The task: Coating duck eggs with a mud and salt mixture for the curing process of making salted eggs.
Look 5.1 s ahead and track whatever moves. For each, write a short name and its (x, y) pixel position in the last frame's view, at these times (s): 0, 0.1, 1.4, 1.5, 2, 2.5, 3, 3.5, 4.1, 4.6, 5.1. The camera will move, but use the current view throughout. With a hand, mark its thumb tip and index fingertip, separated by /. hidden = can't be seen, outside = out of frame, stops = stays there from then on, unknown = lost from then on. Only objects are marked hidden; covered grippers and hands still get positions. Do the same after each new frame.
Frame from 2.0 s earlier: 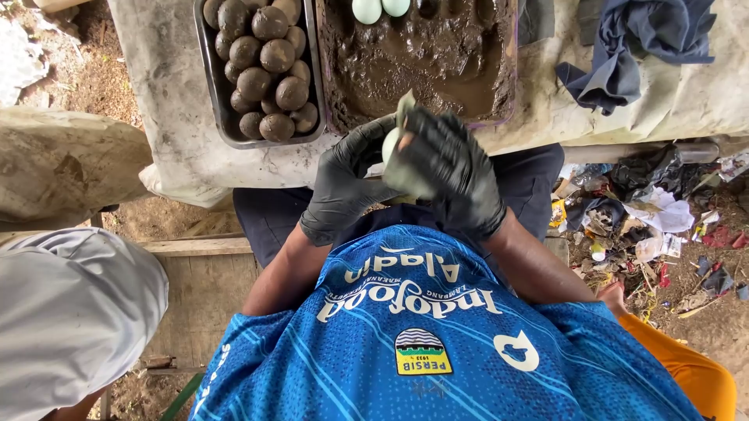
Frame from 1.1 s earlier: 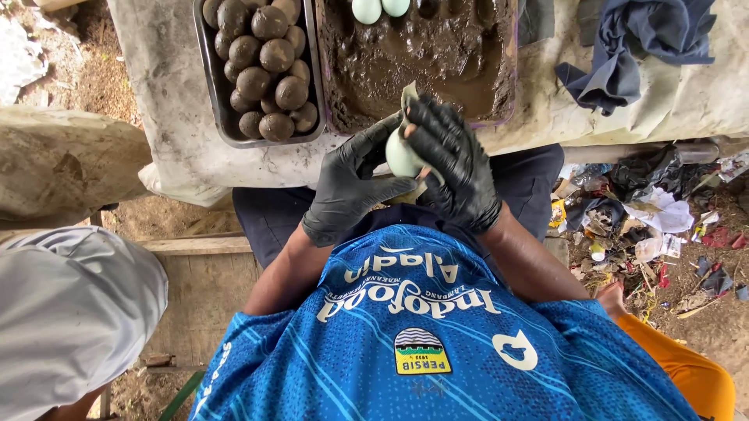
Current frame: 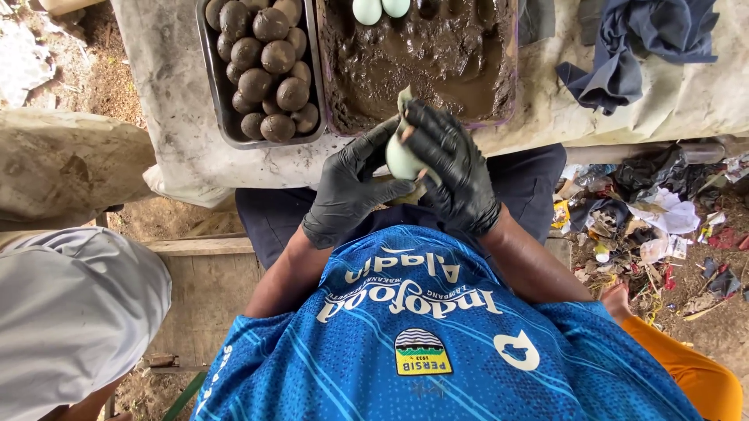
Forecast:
pale green duck egg: (405, 156) (405, 155) (403, 149) (398, 146) (400, 145) (402, 154) (393, 148) (393, 144) (397, 145) (409, 136) (390, 130)
gray sandpaper piece: (406, 115) (399, 146) (404, 111) (397, 108) (406, 118) (398, 112) (395, 118) (406, 126) (421, 124) (421, 127) (399, 130)
left hand: (421, 186)/(398, 117) (415, 165)/(400, 112) (422, 184)/(397, 118) (414, 179)/(389, 117) (419, 179)/(392, 114) (414, 191)/(390, 121) (414, 183)/(388, 115) (413, 175)/(384, 109) (413, 177)/(382, 111) (414, 156)/(397, 102) (413, 151)/(389, 102)
right hand: (414, 178)/(393, 135) (406, 202)/(383, 163) (417, 164)/(402, 120) (413, 175)/(396, 129) (418, 157)/(400, 114) (416, 167)/(393, 125) (411, 179)/(392, 144) (418, 157)/(406, 109) (437, 133)/(425, 101) (418, 140)/(420, 106) (406, 159)/(392, 135)

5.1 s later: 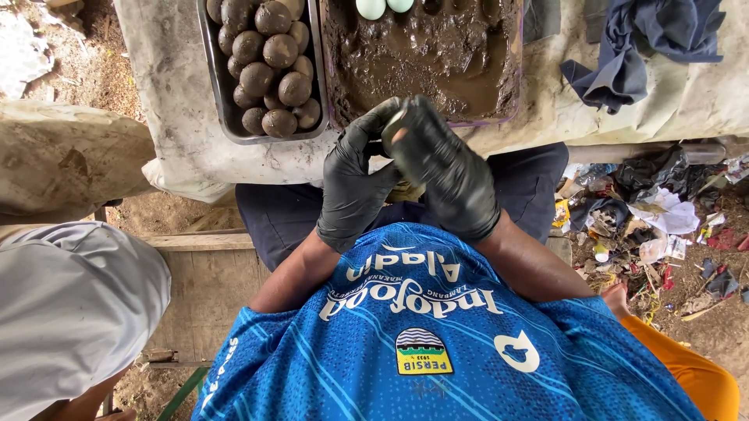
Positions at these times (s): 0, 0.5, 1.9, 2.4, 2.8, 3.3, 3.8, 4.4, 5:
pale green duck egg: (394, 129) (405, 145) (400, 145) (400, 143) (400, 142) (400, 140) (399, 137) (395, 137) (391, 137)
gray sandpaper piece: (404, 129) (411, 114) (413, 128) (394, 131) (397, 137) (418, 124) (399, 114) (392, 133) (400, 128)
left hand: (417, 150)/(393, 100) (421, 165)/(398, 115) (420, 161)/(390, 118) (409, 148)/(384, 109) (417, 151)/(396, 111) (417, 163)/(390, 117) (418, 154)/(389, 106) (415, 158)/(393, 109) (412, 158)/(386, 109)
right hand: (410, 158)/(396, 133) (427, 154)/(409, 122) (411, 147)/(403, 111) (397, 173)/(378, 147) (399, 164)/(382, 144) (425, 134)/(416, 107) (413, 149)/(402, 120) (404, 174)/(383, 144) (411, 176)/(393, 146)

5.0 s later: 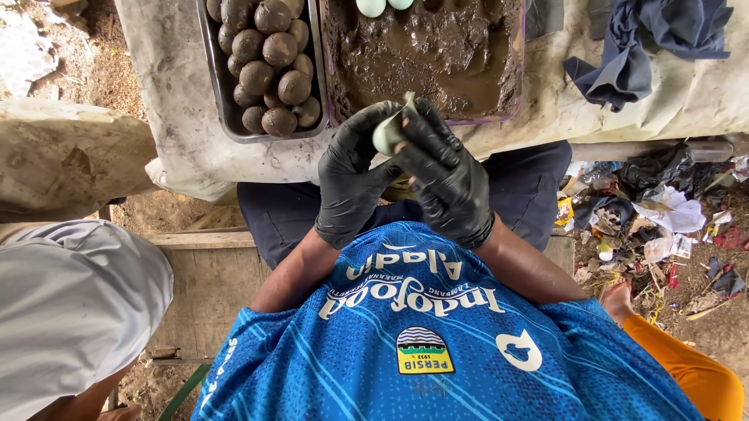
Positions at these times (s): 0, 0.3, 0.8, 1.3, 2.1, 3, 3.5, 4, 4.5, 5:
pale green duck egg: (389, 136) (388, 135) (391, 137) (388, 134) (383, 127) (395, 138) (388, 140) (400, 144) (381, 123) (403, 140)
gray sandpaper piece: (398, 126) (405, 118) (395, 119) (391, 129) (411, 126) (403, 119) (398, 133) (408, 116) (402, 135) (416, 122)
left hand: (411, 156)/(384, 107) (410, 159)/(376, 108) (414, 156)/(386, 110) (410, 150)/(382, 107) (406, 149)/(360, 97) (417, 165)/(380, 108) (412, 151)/(380, 112) (418, 162)/(383, 115) (387, 133)/(364, 101) (418, 164)/(390, 113)
right hand: (408, 175)/(390, 145) (419, 165)/(402, 131) (401, 153)/(390, 132) (403, 156)/(388, 131) (416, 142)/(417, 123) (420, 147)/(409, 117) (408, 159)/(399, 134) (423, 137)/(409, 106) (410, 162)/(401, 134) (426, 136)/(416, 103)

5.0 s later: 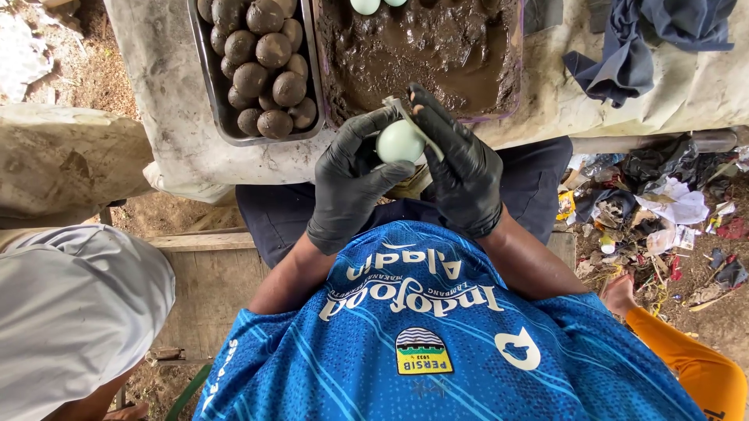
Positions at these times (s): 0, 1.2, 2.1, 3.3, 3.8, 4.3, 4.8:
pale green duck egg: (400, 143) (395, 144) (388, 143) (386, 140) (399, 142) (388, 134) (394, 139)
gray sandpaper piece: (413, 125) (408, 118) (398, 128) (401, 133) (403, 108) (411, 117) (392, 127)
left hand: (415, 166)/(387, 115) (408, 174)/(374, 118) (408, 163)/(372, 113) (410, 159)/(375, 110) (418, 163)/(383, 117) (407, 158)/(372, 111) (410, 152)/(382, 110)
right hand: (423, 139)/(413, 106) (424, 148)/(426, 115) (409, 157)/(400, 127) (409, 172)/(399, 130) (429, 141)/(426, 109) (423, 156)/(425, 129) (404, 175)/(390, 133)

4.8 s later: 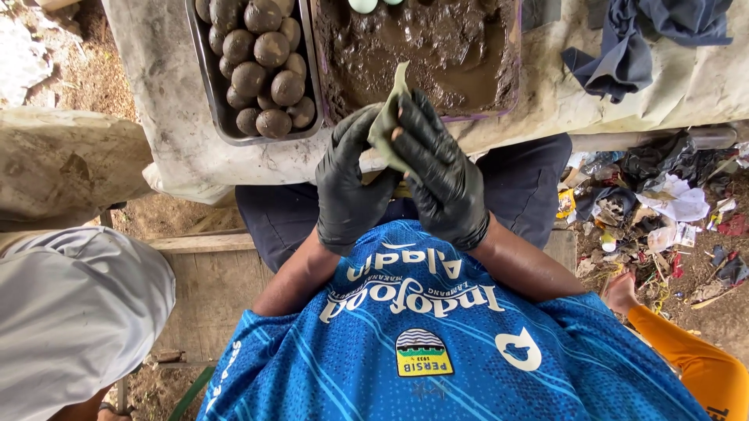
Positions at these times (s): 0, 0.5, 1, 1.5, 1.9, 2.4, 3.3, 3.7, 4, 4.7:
pale green duck egg: (392, 138) (398, 144) (384, 138) (395, 149) (373, 104) (395, 7) outside outside outside outside
gray sandpaper piece: (390, 125) (408, 109) (404, 119) (412, 118) (593, 23) (570, 19) (554, 26) (551, 26) (550, 27) (546, 29)
left hand: (408, 151)/(379, 108) (412, 173)/(377, 121) (399, 159)/(361, 120) (413, 165)/(391, 122) (382, 124)/(360, 88) (408, 22)/outside outside outside outside outside
right hand: (402, 174)/(387, 131) (435, 146)/(430, 112) (413, 161)/(419, 125) (439, 146)/(420, 117) (617, 45)/(628, 27) (594, 34)/(597, 24) (580, 31)/(587, 22) (577, 32)/(583, 25) (575, 34)/(586, 27) (571, 36)/(575, 28)

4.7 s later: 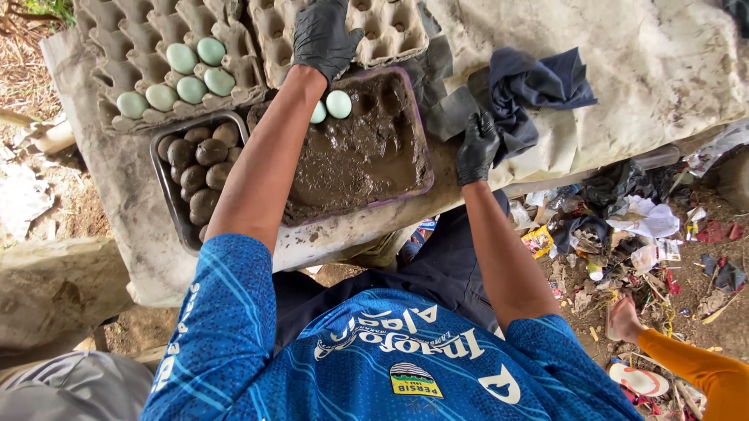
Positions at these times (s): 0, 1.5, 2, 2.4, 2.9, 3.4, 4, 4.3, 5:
gray sandpaper piece: (452, 113) (451, 108) (451, 97) (366, 161) (286, 249) (279, 262) (277, 265) (288, 268) (299, 244)
pale green duck egg: hidden outside (311, 101) (301, 232) (299, 229) (298, 227) (294, 235) (297, 241) (304, 255)
left hand: (365, 32)/outside outside (310, 84)/(318, 79) (295, 212)/(314, 214) (298, 216)/(316, 214) (278, 223)/(290, 218) (282, 226)/(295, 224) (304, 221)/(313, 210) (283, 238)/(278, 210)
right hand: (472, 116)/(475, 109) (468, 109)/(470, 103) (467, 96)/(473, 92) (385, 162)/(378, 150) (294, 266)/(279, 238) (289, 301)/(271, 267) (292, 291)/(273, 261) (298, 293)/(279, 262) (316, 266)/(295, 236)

